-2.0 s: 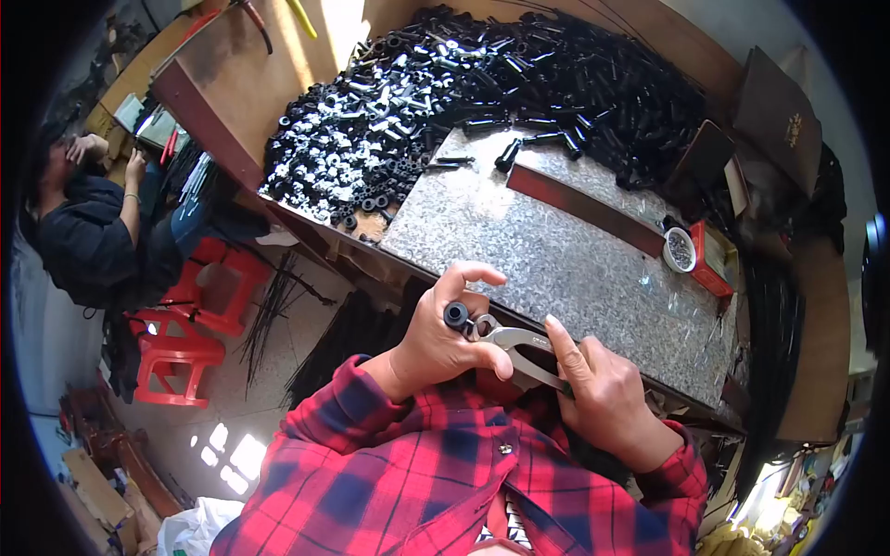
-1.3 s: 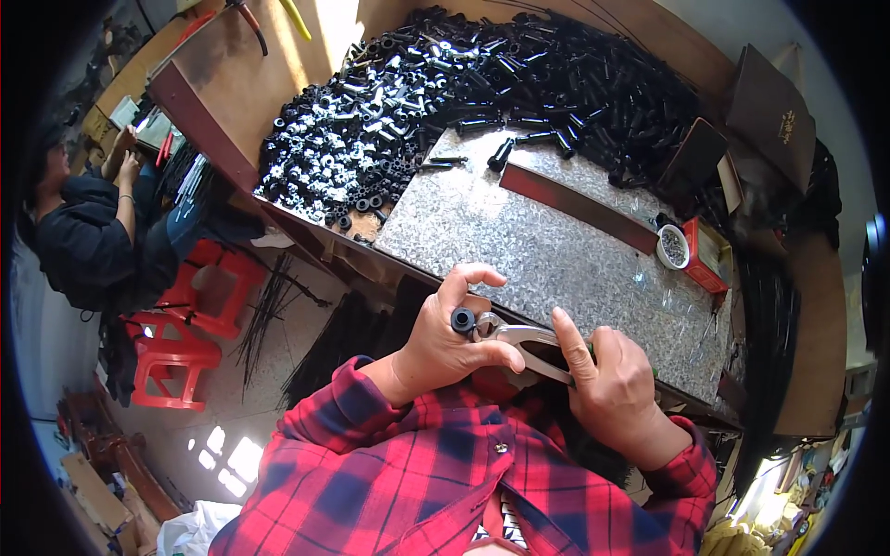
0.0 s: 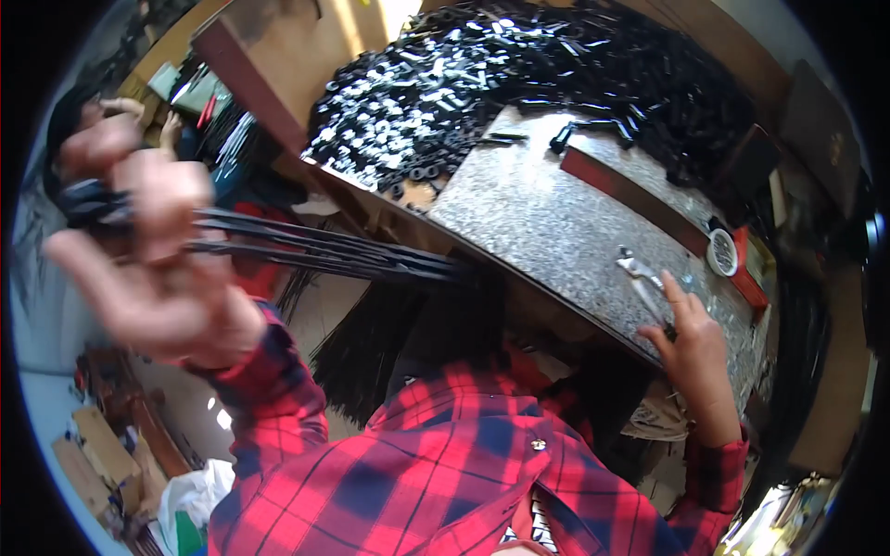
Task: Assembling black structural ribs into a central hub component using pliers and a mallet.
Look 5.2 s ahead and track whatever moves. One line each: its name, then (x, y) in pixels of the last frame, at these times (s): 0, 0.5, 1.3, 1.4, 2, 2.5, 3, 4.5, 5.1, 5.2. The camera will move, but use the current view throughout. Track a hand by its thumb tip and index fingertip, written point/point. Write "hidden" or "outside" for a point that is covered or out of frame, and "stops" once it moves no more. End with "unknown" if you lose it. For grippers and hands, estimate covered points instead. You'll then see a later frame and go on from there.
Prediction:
green-handled pliers: (651, 295) (660, 280) (669, 286) stops
bundle of black ribs: hidden hidden hidden hidden hidden (777, 376) (820, 408) (633, 105) (585, 102) (605, 120)
left hand: (44, 254)/(101, 157) (367, 248)/(383, 236) (428, 279)/(425, 259) (444, 289)/(440, 262) (462, 315)/(468, 276) (464, 313)/(469, 273) (460, 316)/(466, 277) (696, 239)/(610, 82) (582, 68)/(567, 37) (587, 75)/(584, 54)
right hand: (645, 334)/(668, 271) (669, 313)/(680, 272) (750, 354)/(759, 347) (770, 382)/(772, 386) (778, 379)/(778, 382) (775, 375)/(775, 385) (815, 392)/(817, 398) (707, 215)/(719, 181) (667, 341)/(669, 277) (675, 385)/(682, 306)

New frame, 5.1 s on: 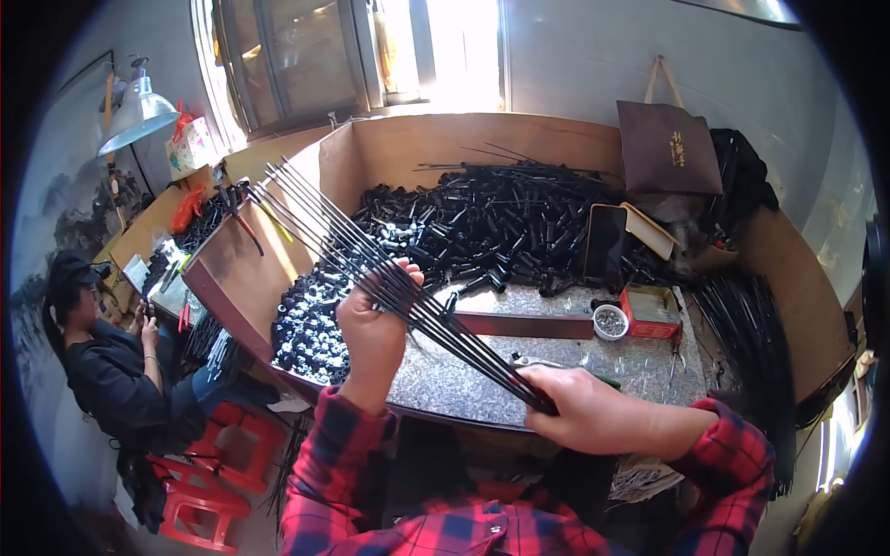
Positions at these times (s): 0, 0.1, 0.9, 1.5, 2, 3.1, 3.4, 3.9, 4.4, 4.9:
green-handled pliers: (563, 370) (563, 370) (563, 370) (563, 370) (590, 382) (607, 379) stops
bundle of black ribs: (417, 303) (429, 310) (459, 398) (494, 404) (507, 402) (507, 387) (510, 398) (509, 397) hidden hidden
left hand: (415, 279)/(403, 261) (420, 281)/(416, 266) (459, 424)/(487, 395) (493, 447)/(512, 398) (522, 447)/(526, 395) (509, 447)/(517, 388) (517, 449)/(524, 386) (517, 446)/(522, 386) unknown
right hand: (531, 415)/(516, 376) (543, 438)/(532, 389) (510, 461)/(510, 458) (554, 442)/(544, 427) (606, 401)/(613, 375) (647, 317)/(647, 313) (654, 318)/(657, 315) (614, 308)/(600, 295) (551, 319)/(541, 311) (552, 321)/(536, 307)

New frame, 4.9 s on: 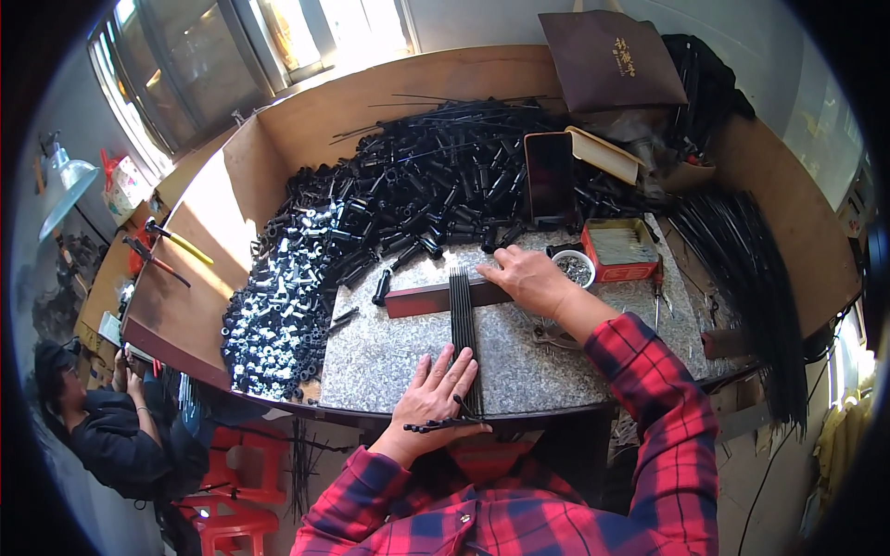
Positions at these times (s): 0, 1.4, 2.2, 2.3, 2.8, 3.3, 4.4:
right hand: (505, 279)/(484, 266) (514, 273)/(493, 270) (514, 274)/(487, 267) (515, 273)/(490, 266) (508, 273)/(485, 266) (507, 258)/(494, 248) (616, 232)/(614, 232)

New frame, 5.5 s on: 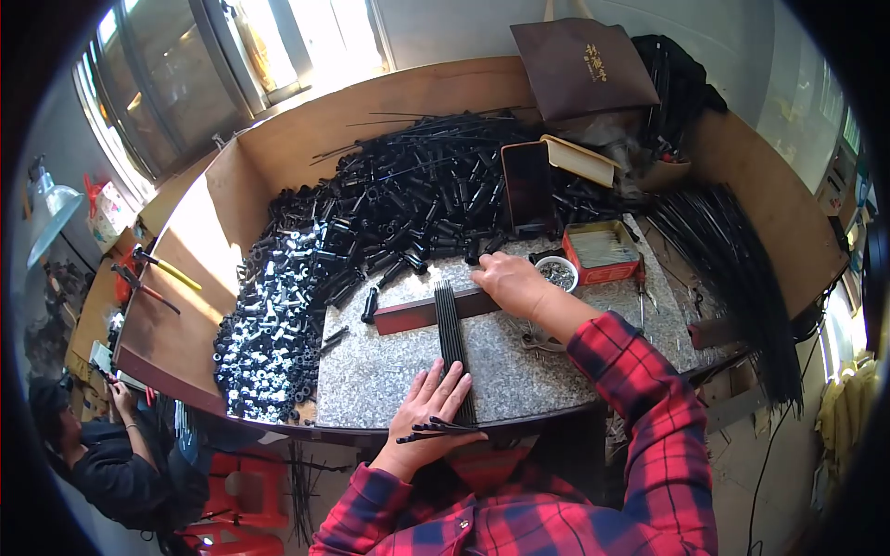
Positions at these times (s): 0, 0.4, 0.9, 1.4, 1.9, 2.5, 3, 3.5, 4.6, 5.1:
bundle of black ribs: (456, 381) (455, 379) (456, 379) (460, 383) (463, 376) (437, 405) (428, 408) (430, 413) (439, 391) (436, 401)
thin metal wire: hidden hidden hidden hidden hidden hidden hidden (505, 384) (468, 379) (466, 384)
left hand: (482, 437)/(467, 376) (482, 437)/(467, 376) (482, 435)/(467, 376) (485, 436)/(467, 377) (487, 435)/(473, 373) (478, 455)/(468, 370) (476, 422)/(483, 397) (467, 422)/(473, 400) (457, 396)/(454, 377) (461, 405)/(458, 385)
right hand: (487, 283)/(484, 281) (486, 284)/(480, 281) (475, 283)/(467, 279) (475, 281)/(447, 271) (602, 238)/(592, 211) (605, 237)/(607, 234) (575, 312)/(565, 307) (555, 377)/(529, 369) (523, 388)/(491, 378) (531, 390)/(484, 383)

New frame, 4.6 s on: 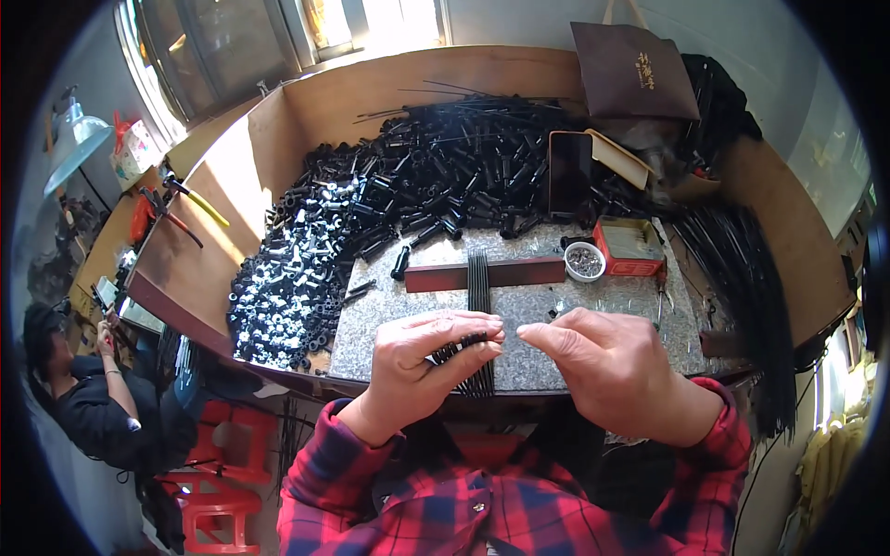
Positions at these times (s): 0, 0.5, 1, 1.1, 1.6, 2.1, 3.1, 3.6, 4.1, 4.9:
bundle of black ribs: (478, 342) (475, 351) (473, 353) (474, 354) (475, 361) (476, 371) (608, 243) (470, 367) (533, 336) (509, 381)
thin metal wire: (510, 331) (510, 335) (507, 339) (509, 339) (517, 354) (480, 375) hidden hidden hidden hidden
left hand: (494, 349)/(495, 329) (498, 358)/(499, 337) (493, 362)/(497, 339) (493, 364)/(497, 340) (506, 382)/(508, 352) (514, 417)/(517, 361) (544, 380)/(537, 349) (406, 338)/(422, 337) (473, 416)/(498, 411) (477, 352)/(474, 295)
right hand: (560, 348)/(535, 331) (568, 351)/(530, 333) (569, 353)/(528, 335) (569, 352)/(530, 334) (565, 350)/(546, 332) (547, 377)/(522, 361) (690, 71)/(647, 52) (475, 431)/(457, 423) (560, 300)/(529, 318) (479, 421)/(478, 408)

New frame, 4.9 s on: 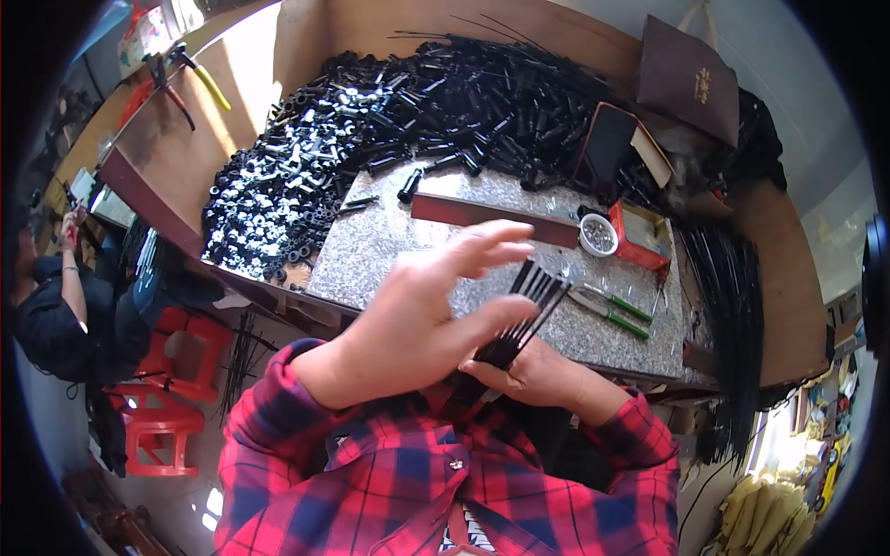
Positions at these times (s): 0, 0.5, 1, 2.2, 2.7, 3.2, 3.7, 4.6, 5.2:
bundle of black ribs: (509, 336) (569, 365) (481, 353) (476, 359) (472, 359) (470, 360) (470, 357) (468, 360) (467, 366)
black plastic hub: hidden hidden hidden (448, 255) (457, 261) (461, 272) (464, 271) (468, 279) (466, 288)
left hand: (515, 295)/(527, 231) (568, 384)/(586, 309) (341, 184)/(341, 184) (445, 248)/(455, 226) (451, 257)/(463, 235) (452, 269)/(464, 247) (457, 266)/(469, 247) (455, 278)/(475, 259) (462, 311)/(472, 287)
right hand: (470, 373)/(468, 358) (504, 352)/(481, 341) (481, 322)/(479, 327) (480, 319)/(477, 329) (478, 315)/(472, 326) (474, 313)/(467, 329) (474, 313)/(470, 325) (469, 317)/(463, 323) (463, 334)/(462, 330)

